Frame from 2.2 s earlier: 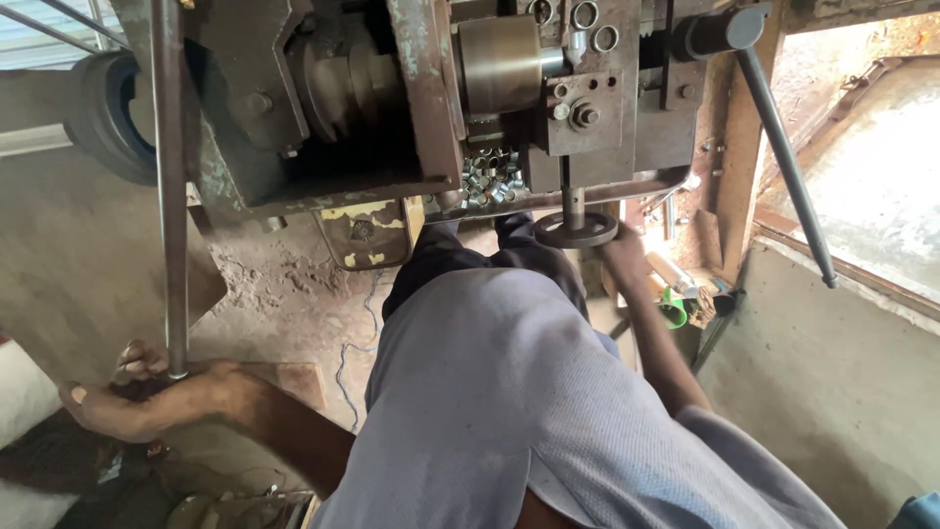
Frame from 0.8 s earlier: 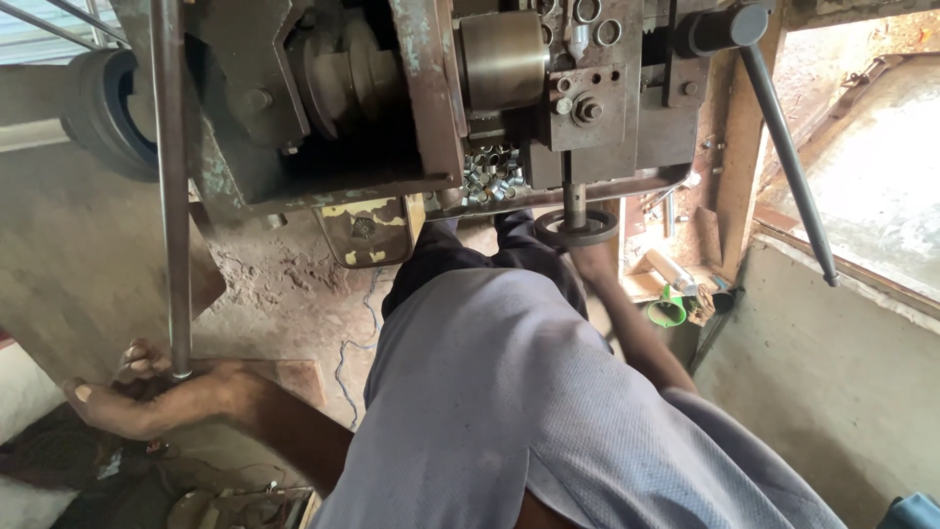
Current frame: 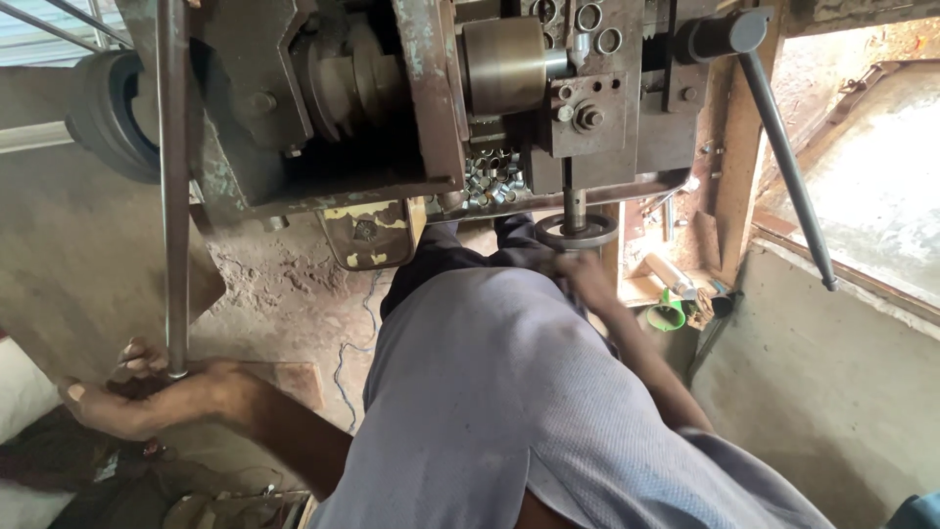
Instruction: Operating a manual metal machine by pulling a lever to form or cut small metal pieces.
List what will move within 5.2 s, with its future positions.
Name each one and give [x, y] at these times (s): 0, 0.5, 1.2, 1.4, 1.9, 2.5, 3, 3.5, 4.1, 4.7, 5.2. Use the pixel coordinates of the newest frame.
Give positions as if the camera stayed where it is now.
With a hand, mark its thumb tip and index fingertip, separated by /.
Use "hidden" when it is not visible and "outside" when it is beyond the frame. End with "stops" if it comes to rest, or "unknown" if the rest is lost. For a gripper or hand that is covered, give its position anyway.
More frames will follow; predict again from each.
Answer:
left hand: [80, 399]/[74, 360] [88, 402]/[76, 365] [96, 410]/[86, 372] [101, 408]/[82, 370] [189, 389]/[109, 394] [87, 414]/[66, 372] [86, 406]/[69, 369] [88, 411]/[84, 370] [94, 409]/[83, 361] [184, 356]/[119, 395] [85, 409]/[65, 366]
right hand: [560, 260]/[551, 263] [614, 232]/[582, 258] [640, 223]/[603, 248] [545, 240]/[543, 253] [554, 251]/[551, 241] [580, 232]/[580, 224] [636, 221]/[593, 234] [641, 220]/[607, 252] [560, 235]/[554, 250] [567, 240]/[558, 226] [586, 241]/[579, 232]

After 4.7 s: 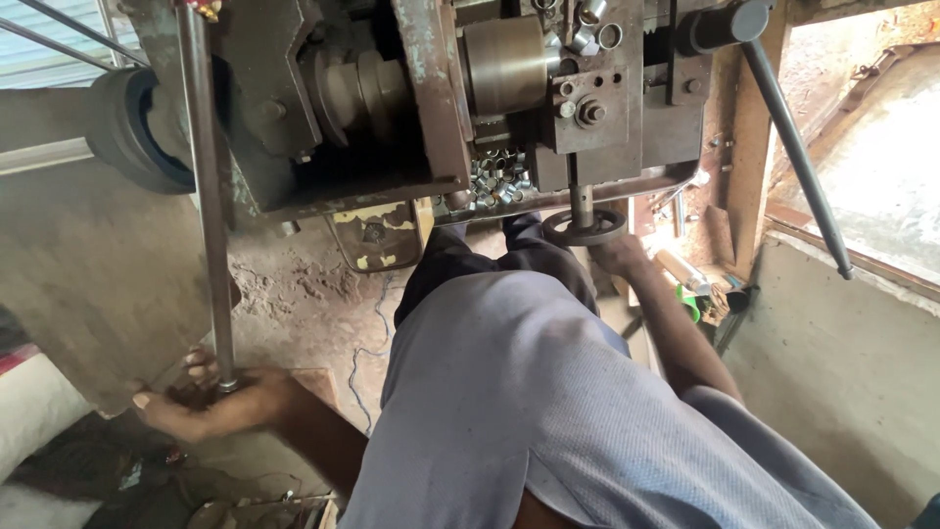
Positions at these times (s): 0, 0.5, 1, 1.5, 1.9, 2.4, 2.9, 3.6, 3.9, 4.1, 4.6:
long steel lever: [210, 200] [188, 196] [186, 204] [183, 203] [190, 201] [204, 204] [194, 203] stops
left hand: [204, 359]/[143, 397] [112, 411]/[92, 371] [114, 412]/[97, 377] [106, 410]/[110, 373] [116, 414]/[102, 376] [204, 358]/[137, 410] [111, 419]/[108, 378] [118, 416]/[105, 376] [111, 411]/[105, 374] [121, 417]/[110, 382] [134, 414]/[107, 390]
right hand: [578, 240]/[568, 226] [596, 241]/[589, 232] [641, 218]/[603, 226] [648, 217]/[613, 249] [567, 231]/[564, 234] [587, 244]/[580, 235] [596, 241]/[589, 237] [651, 220]/[607, 233] [652, 219]/[610, 241] [607, 231]/[585, 246] [584, 259]/[568, 267]

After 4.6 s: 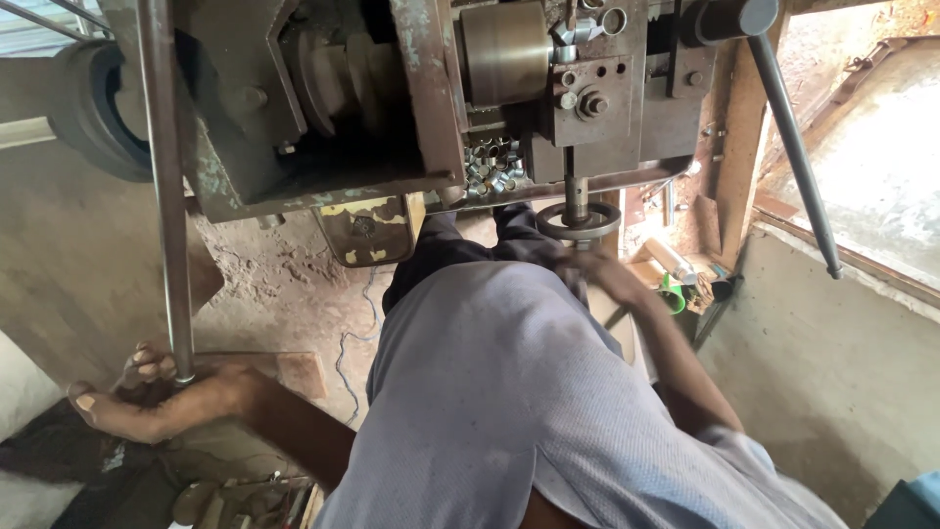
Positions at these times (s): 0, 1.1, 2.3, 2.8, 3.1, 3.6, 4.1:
left hand: [108, 406]/[79, 380] [86, 407]/[75, 368] [130, 376]/[73, 386] [118, 390]/[59, 395] [82, 401]/[64, 363] stops
right hand: [576, 253]/[560, 260] [608, 228]/[581, 247] [602, 236]/[601, 236] [548, 228]/[547, 223] [595, 239]/[586, 239] [636, 215]/[597, 214] [645, 209]/[598, 218]

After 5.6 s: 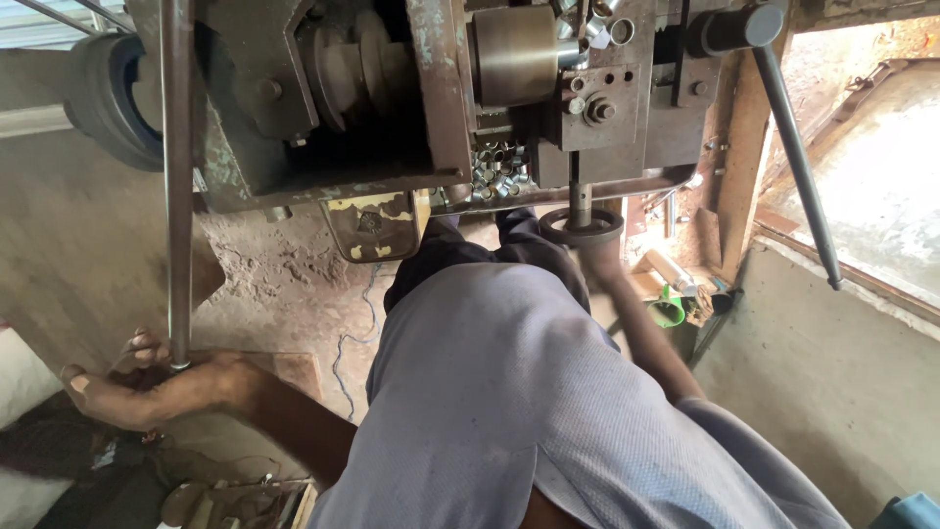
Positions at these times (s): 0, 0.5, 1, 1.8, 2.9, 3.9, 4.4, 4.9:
long steel lever: [178, 179] [177, 180] [183, 181] [200, 183] [180, 182] stops
left hand: [101, 400]/[70, 363] [97, 399]/[73, 356] [110, 397]/[81, 360] [198, 339]/[129, 388] [107, 403]/[72, 365] [131, 401]/[85, 370] [119, 391]/[65, 375] [117, 391]/[78, 364]
right hand: [574, 243]/[574, 217] [647, 217]/[603, 226] [639, 220]/[602, 249] [579, 230]/[572, 226] [645, 218]/[602, 224] [596, 263]/[582, 262] [535, 238]/[546, 245] [546, 250]/[544, 238]

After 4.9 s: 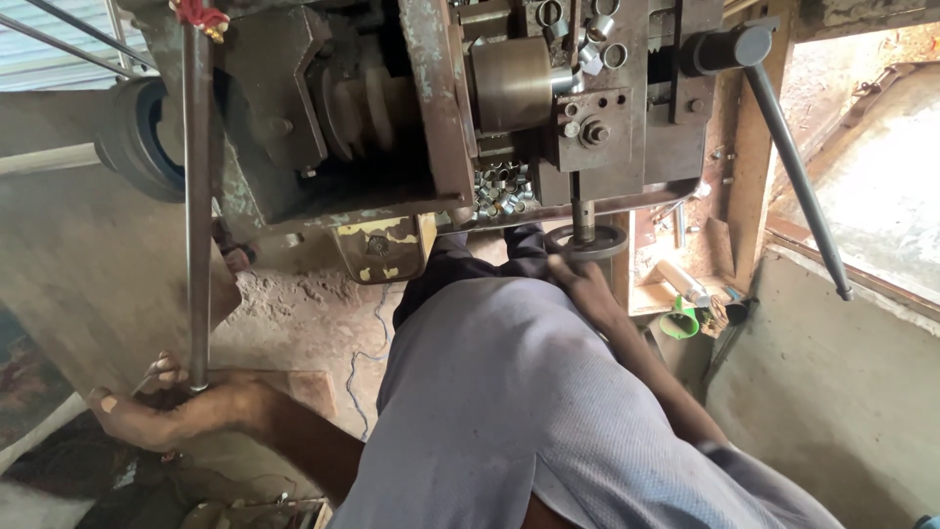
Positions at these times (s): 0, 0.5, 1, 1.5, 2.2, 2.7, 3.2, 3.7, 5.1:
long steel lever: [198, 206] [200, 204] [209, 194] [207, 204] [207, 182] [204, 189] [197, 192] [208, 190] [202, 201]
left hand: [138, 413]/[103, 388] [127, 413]/[103, 380] [166, 412]/[115, 373] [114, 403]/[110, 370] [95, 383]/[96, 349] [154, 396]/[97, 374] [141, 395]/[100, 383] [164, 389]/[115, 378] [129, 409]/[105, 374]
right hand: [551, 264]/[549, 251] [652, 231]/[610, 253] [583, 242]/[569, 256] [545, 270]/[540, 260] [596, 243]/[590, 240] [643, 228]/[604, 234] [656, 221]/[622, 254] [569, 241]/[559, 237] [642, 236]/[606, 233]

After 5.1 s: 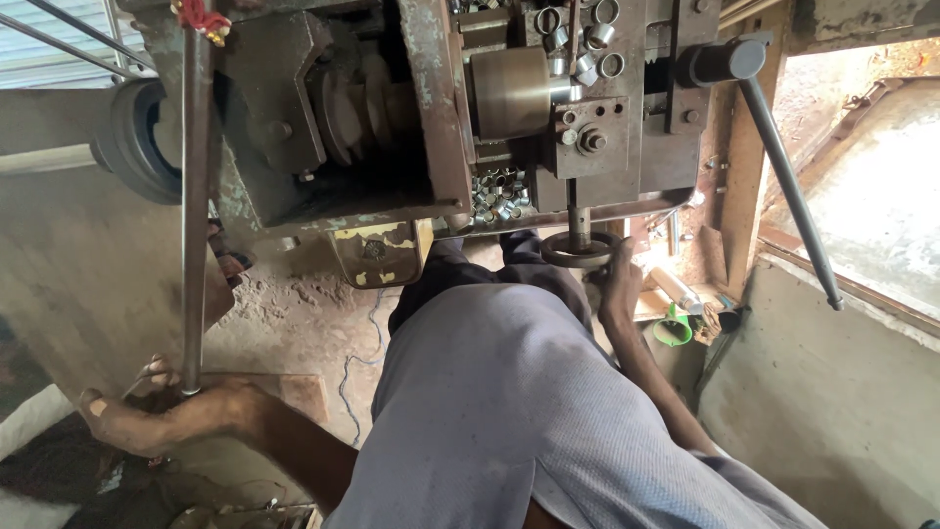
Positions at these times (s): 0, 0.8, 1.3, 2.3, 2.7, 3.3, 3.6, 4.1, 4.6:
left hand: [118, 421]/[94, 384] [137, 422]/[95, 402] [160, 422]/[110, 398] [172, 423]/[99, 402] [123, 423]/[94, 390] [163, 425]/[101, 396] [143, 434]/[97, 391] [203, 388]/[129, 417] [140, 423]/[95, 390]
right hand: [634, 242]/[599, 239] [644, 238]/[603, 266] [603, 272]/[590, 274] [549, 265]/[544, 262] [647, 238]/[602, 251] [654, 234]/[611, 266] [534, 252]/[545, 260] [557, 265]/[557, 249] [600, 264]/[583, 264]

